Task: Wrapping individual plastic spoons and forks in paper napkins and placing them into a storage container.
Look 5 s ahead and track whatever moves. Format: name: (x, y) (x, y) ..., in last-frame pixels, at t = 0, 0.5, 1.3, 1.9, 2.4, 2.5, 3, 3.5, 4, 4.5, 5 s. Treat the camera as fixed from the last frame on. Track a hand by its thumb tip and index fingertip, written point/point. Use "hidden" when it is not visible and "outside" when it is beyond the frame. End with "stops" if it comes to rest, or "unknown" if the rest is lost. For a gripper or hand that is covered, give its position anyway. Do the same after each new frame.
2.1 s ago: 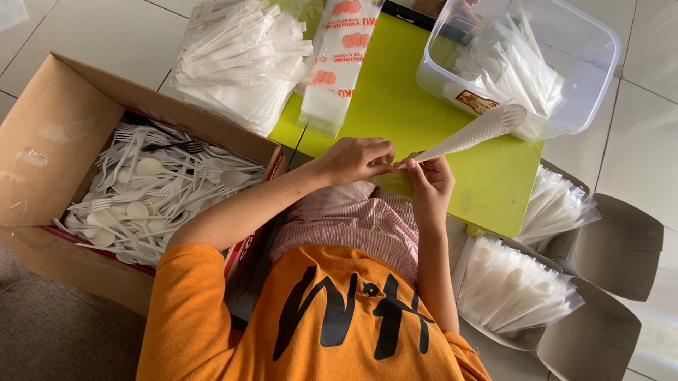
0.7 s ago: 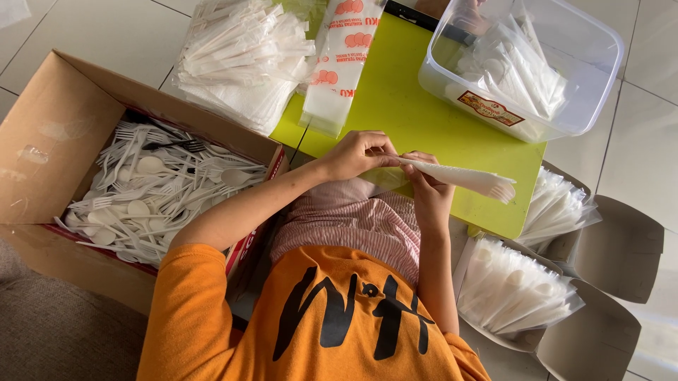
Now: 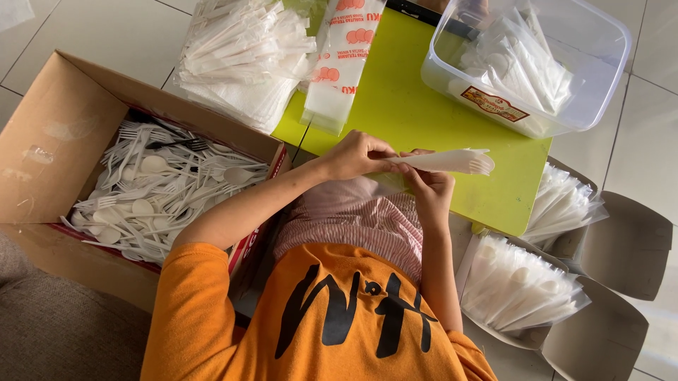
napkin-wrapped cutlery set: (443, 161) (421, 155) (386, 153) (378, 166) outside (547, 13) (522, 41) hidden hidden hidden hidden
clear plastic sleeve: (350, 188) (349, 191) (352, 182) (380, 172) (600, 2) (543, 15) (519, 43) hidden hidden hidden hidden
left hand: (399, 168)/(398, 167) (397, 171)/(397, 163) (395, 163)/(396, 153) (385, 129)/(388, 118) (382, 130)/(390, 126) (382, 132)/(389, 129) (381, 132)/(387, 130) (247, 76)/(250, 37) (132, 156)/(122, 173) (164, 166)/(152, 165) (163, 169)/(161, 166)
right hand: (399, 167)/(405, 155) (435, 159)/(439, 152) (406, 161)/(410, 159) (378, 172)/(391, 169) (610, 13)/(609, 33) (541, 39)/(556, 39) (543, 49)/(567, 58) (369, 55)/(356, 11) (198, 128)/(178, 121) (251, 100)/(223, 69) (169, 153)/(145, 123)

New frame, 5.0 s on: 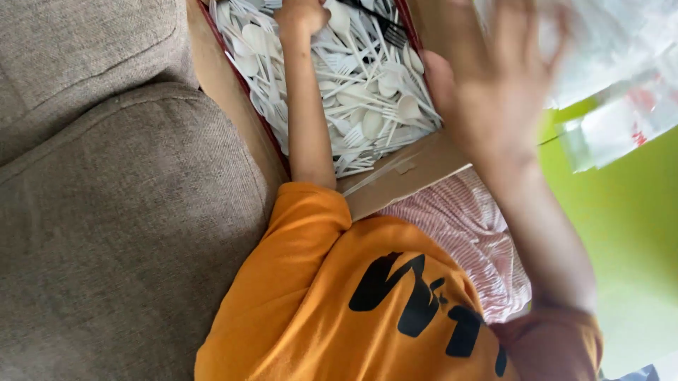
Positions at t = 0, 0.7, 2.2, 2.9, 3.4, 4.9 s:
left hand: (321, 15)/(320, 9) (328, 18)/(322, 15) (374, 37)/outside outside outside outside
right hand: (423, 56)/(446, 2) (386, 90)/(384, 67) (388, 29)/(376, 15) (384, 34)/(375, 10) (371, 45)/(367, 17) (397, 3)/(382, 16)

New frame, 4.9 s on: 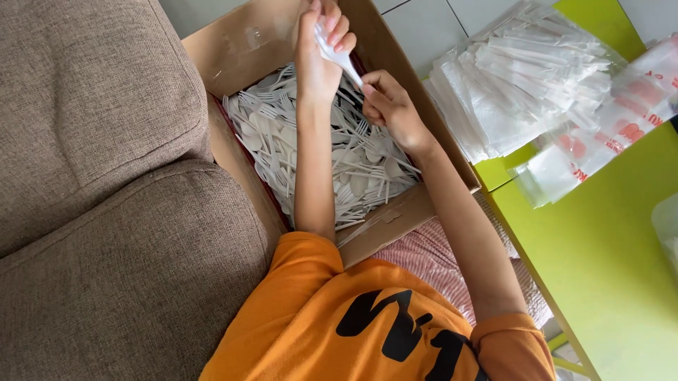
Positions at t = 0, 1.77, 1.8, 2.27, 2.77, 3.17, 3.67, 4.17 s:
white plastic spoon and fork pair: (339, 56) (509, 125) (515, 124) (498, 125) (530, 157) (573, 186) (595, 184) outside
clear bag of paper-wrapped sticks: (535, 70) (646, 45) (648, 45) (638, 92) (628, 76) stops
white paper napkin: hidden (542, 124) (542, 124) (542, 124) (529, 116) (545, 104) (570, 172) (590, 225)
right hand: (365, 86)/(355, 96) (499, 158)/(498, 153) (503, 158)/(498, 156) (500, 157)/(496, 146) (527, 190)/(516, 180) (553, 219)/(533, 203) (558, 211)/(543, 204) outside

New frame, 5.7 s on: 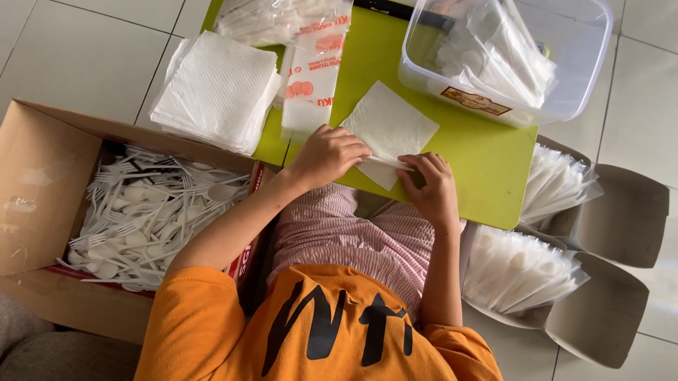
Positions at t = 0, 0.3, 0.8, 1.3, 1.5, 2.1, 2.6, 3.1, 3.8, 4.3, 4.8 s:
white plastic spoon and fork pair: (373, 159) (373, 157) (374, 146) (365, 135) (364, 126) (366, 128) (372, 146) (370, 150) (378, 163) (384, 165) (379, 161)
left hand: (361, 158)/(366, 155) (360, 153)/(363, 152) (361, 148)/(364, 143) (360, 140)/(364, 133) (357, 135)/(361, 127) (356, 132)/(361, 126) (358, 146)/(359, 147) (356, 154)/(358, 153) (366, 160)/(366, 163) (370, 165)/(371, 168) (368, 162)/(367, 162)
right hand: (398, 170)/(401, 159) (398, 175)/(402, 163) (384, 182)/(394, 162) (399, 172)/(404, 169) (408, 171)/(406, 166) (385, 177)/(394, 166) (409, 163)/(416, 154) (411, 161)/(413, 156) (411, 174)/(415, 170) (413, 175)/(419, 171) (412, 167)/(413, 161)

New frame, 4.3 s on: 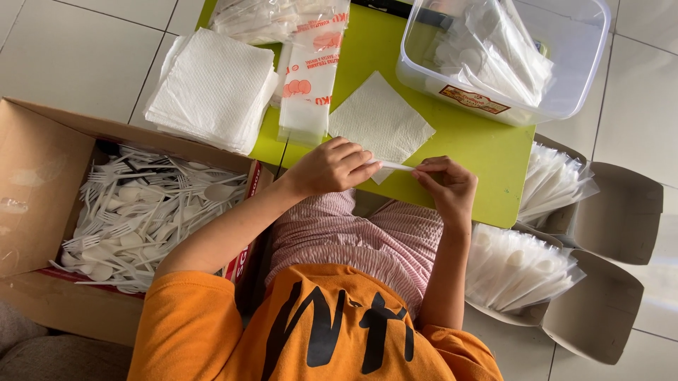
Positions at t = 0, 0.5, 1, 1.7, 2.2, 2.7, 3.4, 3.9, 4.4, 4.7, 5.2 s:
white plastic spoon and fork pair: (383, 164) (378, 159) (376, 155) (377, 154) (375, 156) (373, 154) (370, 153) (367, 149) (364, 150) (367, 154) (365, 146)
white paper napkin: (380, 123) (380, 123) (380, 123) (380, 123) (380, 123) (377, 118) (377, 117) (376, 116) (379, 118) (379, 122) (381, 107)
left hand: (370, 164)/(370, 166) (367, 161)/(366, 161) (365, 158)/(367, 158) (364, 154)/(365, 159) (361, 155)/(365, 159) (351, 161)/(364, 159) (346, 153)/(363, 159) (348, 152)/(364, 152) (349, 154)/(362, 154) (351, 155)/(361, 156) (345, 166)/(359, 158)
right hand: (412, 173)/(419, 169) (412, 165)/(412, 159) (425, 171)/(414, 151) (392, 173)/(403, 147) (395, 170)/(401, 144) (387, 161)/(384, 154) (388, 152)/(386, 149) (378, 150)/(381, 144) (370, 158)/(375, 149) (379, 167)/(376, 153) (381, 158)/(378, 152)

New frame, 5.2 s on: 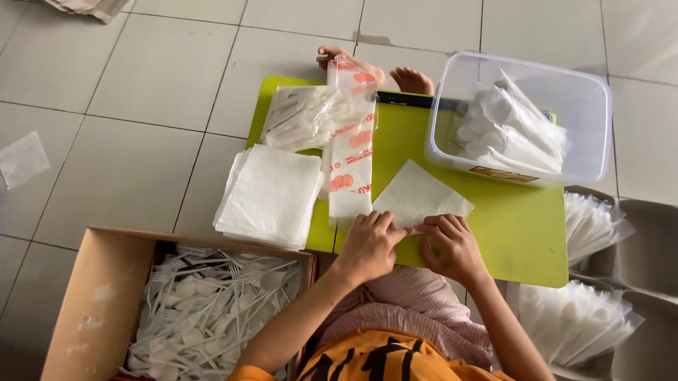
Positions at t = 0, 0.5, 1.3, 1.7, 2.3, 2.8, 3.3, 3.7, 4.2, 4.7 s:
white plastic spoon and fork pair: (406, 230) (404, 235) (412, 233) (409, 235) (406, 229) (413, 228) (418, 222) (416, 218) (412, 225) (421, 237)
white paper napkin: (417, 198) (420, 205) (425, 206) (427, 211) (423, 216) (429, 215) (427, 220) (426, 217) (419, 222) (428, 234)
left hand: (390, 251)/(401, 241) (391, 247)/(406, 233) (400, 229)/(406, 223) (410, 247)/(408, 217) (388, 229)/(396, 214) (386, 236)/(396, 219) (386, 228)/(387, 216) (381, 224)/(386, 214) (382, 221)/(386, 215) (392, 249)/(391, 243)
right hand: (422, 239)/(419, 234) (421, 243)/(418, 233) (443, 239)/(431, 228) (444, 240)/(437, 225) (447, 240)/(440, 230) (462, 239)/(455, 231) (469, 238)/(464, 232) (468, 240)/(461, 225) (462, 240)/(460, 227) (470, 237)/(467, 228)

